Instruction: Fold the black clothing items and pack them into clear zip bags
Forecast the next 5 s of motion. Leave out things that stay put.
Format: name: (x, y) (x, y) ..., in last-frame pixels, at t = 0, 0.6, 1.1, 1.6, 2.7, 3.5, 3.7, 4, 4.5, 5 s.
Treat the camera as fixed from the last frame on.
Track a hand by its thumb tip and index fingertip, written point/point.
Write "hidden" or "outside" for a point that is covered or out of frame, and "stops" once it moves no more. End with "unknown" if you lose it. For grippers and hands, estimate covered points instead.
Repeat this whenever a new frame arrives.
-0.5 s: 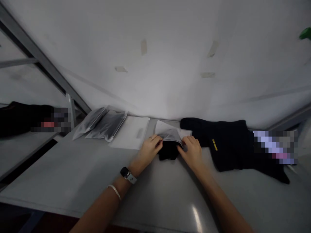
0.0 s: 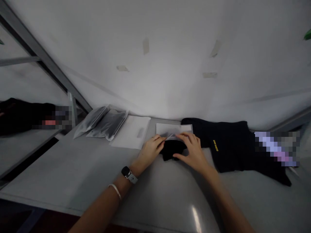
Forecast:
folded black clothing item: (173, 148) (178, 142) (175, 140) (175, 139) (169, 137) (169, 144) (164, 143) (161, 144) (166, 148) (171, 147)
clear zip bag: (173, 132) (175, 136) (175, 136) (173, 137) (171, 137) (174, 150) (174, 154) (173, 154) (173, 151) (175, 145)
left hand: (164, 142)/(167, 139) (174, 153)/(177, 154) (163, 149)/(173, 140) (162, 150)/(173, 148) (168, 147)/(168, 142) (176, 150)/(173, 136) (177, 147)/(179, 146) (174, 147)/(176, 149) (171, 142)/(171, 144) (162, 138)/(163, 139)
right hand: (174, 152)/(176, 137) (183, 143)/(182, 138) (183, 142)/(180, 134) (187, 143)/(186, 141) (185, 142)/(184, 144) (187, 143)/(184, 144) (182, 148)/(179, 151) (183, 149)/(179, 152) (188, 145)/(185, 149) (202, 136)/(200, 138)

